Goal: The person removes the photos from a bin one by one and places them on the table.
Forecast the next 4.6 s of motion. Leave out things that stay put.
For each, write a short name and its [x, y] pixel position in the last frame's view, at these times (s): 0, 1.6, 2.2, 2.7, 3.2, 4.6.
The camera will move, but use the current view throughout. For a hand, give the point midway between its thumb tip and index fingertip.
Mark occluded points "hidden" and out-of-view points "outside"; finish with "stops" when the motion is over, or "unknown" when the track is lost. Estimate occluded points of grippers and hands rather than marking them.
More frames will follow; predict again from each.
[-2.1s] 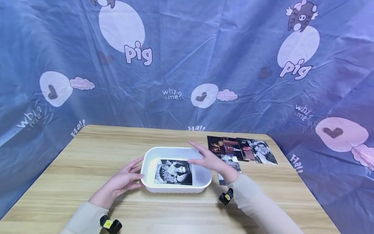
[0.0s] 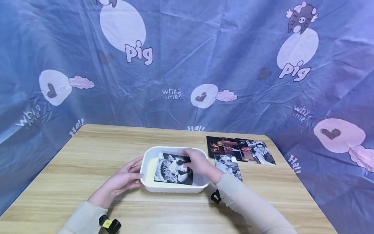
black-and-white portrait photo: [174, 168] [249, 158] [249, 171] stops
right hand: [185, 162] [266, 167] [265, 175] [249, 147] [197, 150] [182, 173]

